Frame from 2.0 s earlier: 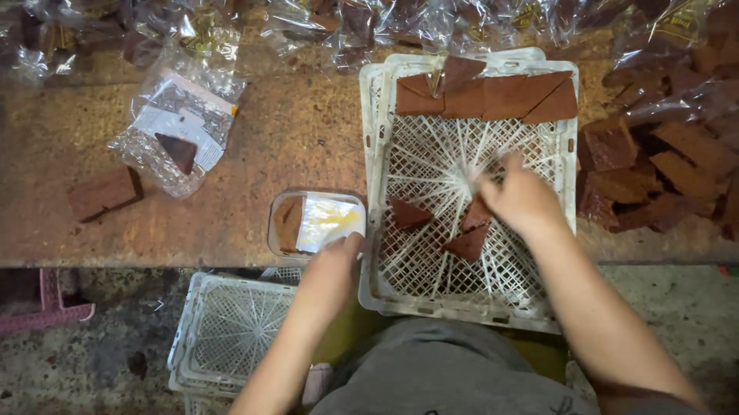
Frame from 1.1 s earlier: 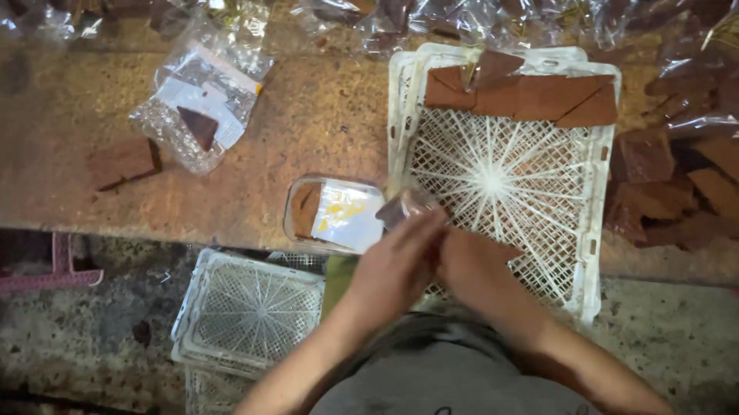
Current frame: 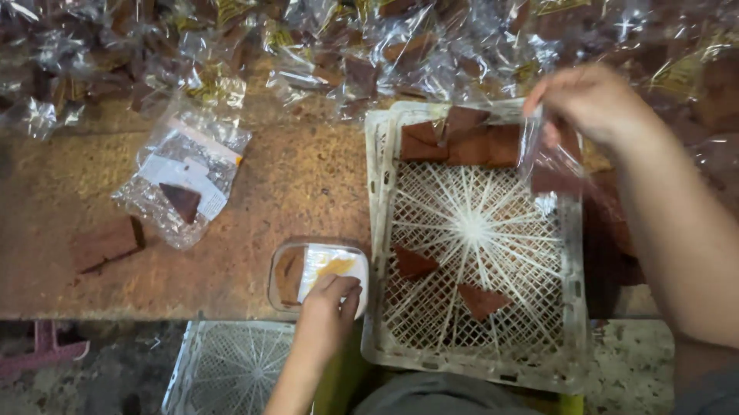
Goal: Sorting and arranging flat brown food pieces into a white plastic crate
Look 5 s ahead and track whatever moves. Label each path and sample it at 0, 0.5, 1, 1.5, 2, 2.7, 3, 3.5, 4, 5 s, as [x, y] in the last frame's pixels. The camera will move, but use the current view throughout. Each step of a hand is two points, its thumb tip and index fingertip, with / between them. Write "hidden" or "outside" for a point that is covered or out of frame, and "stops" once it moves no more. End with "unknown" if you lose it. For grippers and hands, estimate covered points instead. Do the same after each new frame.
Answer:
flat brown triangular piece: [503, 145] [495, 175] [497, 186] [497, 186] [497, 186] [497, 186] [490, 184] hidden hidden hidden
brown wedge piece: hidden [535, 214] [518, 278] [518, 278] [437, 280] [446, 303] hidden hidden hidden hidden
left hand: [357, 290]/[359, 285] [342, 294]/[347, 296] [398, 305]/[410, 267] [357, 311]/[360, 300] [384, 301]/[397, 267] [394, 301]/[407, 278] [365, 312]/[357, 316] [407, 294]/[415, 260] [354, 321]/[359, 310] [360, 311]/[360, 315]
right hand: [561, 97]/[539, 108] [511, 198]/[523, 175] [417, 309]/[402, 287] [564, 244]/[557, 214] [459, 294]/[456, 275] [453, 270]/[432, 275] [509, 195]/[498, 159] [405, 282]/[404, 258] [466, 134]/[476, 98] [423, 142]/[416, 110]

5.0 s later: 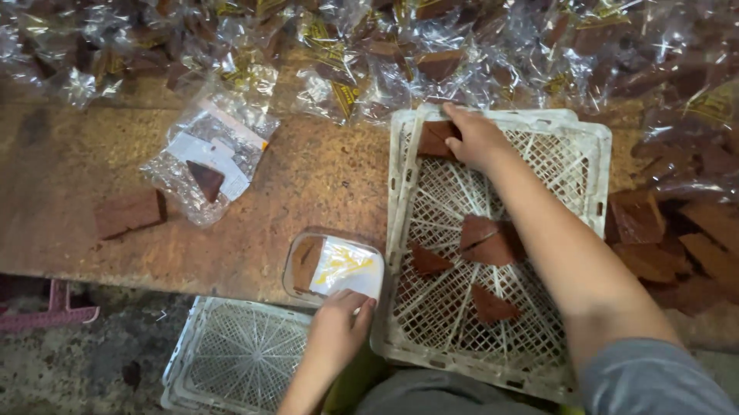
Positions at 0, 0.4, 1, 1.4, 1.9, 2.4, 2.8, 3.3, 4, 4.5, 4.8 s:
brown rectangular piece: [436, 139] [445, 145] [435, 215] [464, 228] [452, 229] [456, 205] [459, 230] [445, 297] hidden hidden hidden
left hand: [371, 304]/[370, 309] [372, 303]/[370, 308] [371, 298]/[367, 307] [374, 298]/[372, 306] [374, 301]/[374, 308] [370, 300]/[374, 302] [364, 295]/[374, 265] [438, 351]/[468, 332] [377, 301]/[373, 302] [370, 305]/[374, 297] [366, 307]/[364, 303]
right hand: [449, 145]/[444, 112] [502, 173]/[502, 143] [446, 201]/[457, 178] [481, 235]/[480, 206] [452, 253]/[454, 226] [465, 227]/[469, 202] [461, 256]/[467, 228] [465, 309]/[449, 282] [469, 260]/[476, 209] [513, 211]/[524, 193] [540, 201]/[553, 183]

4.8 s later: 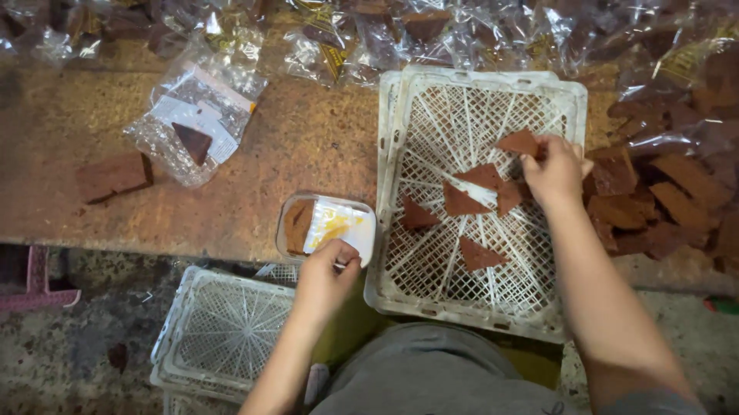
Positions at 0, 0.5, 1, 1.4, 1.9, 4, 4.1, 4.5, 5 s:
small brown triangular piece: [518, 143] [467, 188] hidden hidden hidden hidden hidden hidden hidden
small clear plastic bag: hidden hidden [401, 212] [479, 168] hidden hidden hidden hidden hidden
left hand: [357, 261]/[355, 257] [364, 255]/[369, 229] [403, 252]/[416, 206] [370, 258]/[368, 239] [361, 259]/[361, 266] [350, 262]/[355, 256] [347, 260]/[351, 237] [351, 255]/[361, 245] [346, 260]/[362, 248]
right hand: [522, 161]/[534, 144] [475, 198]/[492, 180] [422, 265]/[409, 233] [553, 235]/[551, 198] [695, 206]/[736, 156] unknown

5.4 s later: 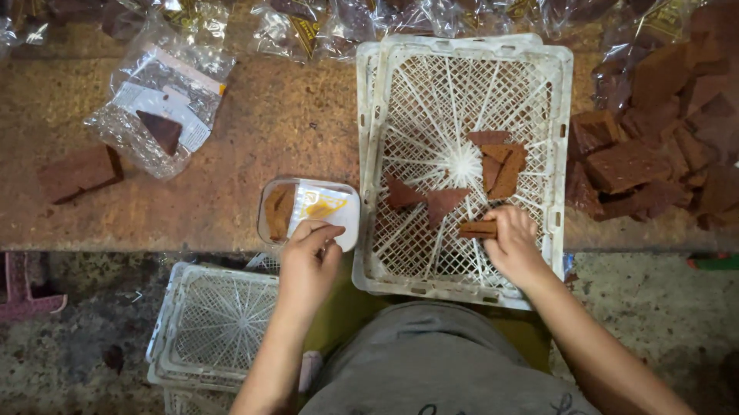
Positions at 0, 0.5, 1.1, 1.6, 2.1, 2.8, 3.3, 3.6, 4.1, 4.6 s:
brown triangular piece: [477, 229] [423, 250] hidden hidden hidden hidden hidden hidden hidden hidden
reddish brown triangular piece: [443, 203] [443, 203] [436, 207] [504, 179] [495, 169] [495, 169] [495, 169] [490, 167] [489, 151] hidden
orange-brown flat piece: [502, 169] [502, 169] [502, 169] [502, 169] [502, 169] [502, 169] [502, 169] [502, 169] [483, 141] hidden
brown wedge slice: hidden hidden hidden hidden [436, 212] [409, 245] [448, 256] hidden hidden hidden
left hand: [333, 244]/[344, 229] [413, 252]/[425, 216] [348, 252]/[350, 240] [354, 244]/[358, 237] [354, 240]/[360, 230] [381, 255]/[395, 217] [409, 277]/[440, 250] [349, 239]/[350, 232] [351, 236]/[354, 237] [380, 239]/[388, 198]
right hand: [489, 244]/[487, 223] [428, 270]/[414, 242] [452, 203]/[432, 183] [509, 185]/[523, 183] [447, 232]/[443, 194] [419, 265]/[418, 241] [456, 248]/[431, 244] [499, 179]/[507, 142] [475, 173]/[510, 144] [404, 244]/[404, 222]

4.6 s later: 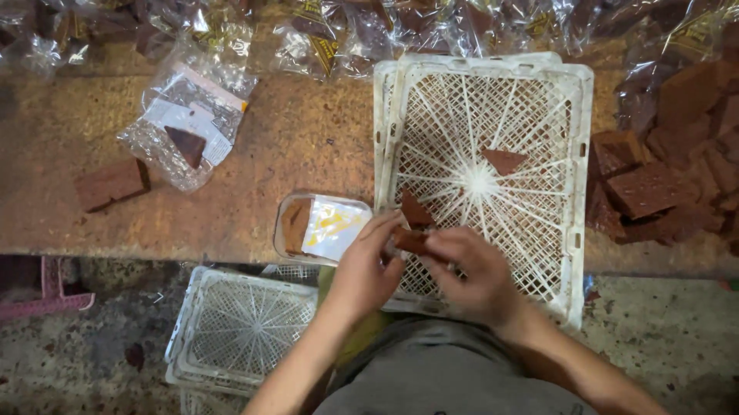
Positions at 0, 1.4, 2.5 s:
left hand: [395, 257]/[404, 217] [356, 256]/[364, 237] [383, 306]/[396, 277]
right hand: [419, 262]/[420, 242] [412, 225]/[416, 210] [464, 282]/[420, 264]

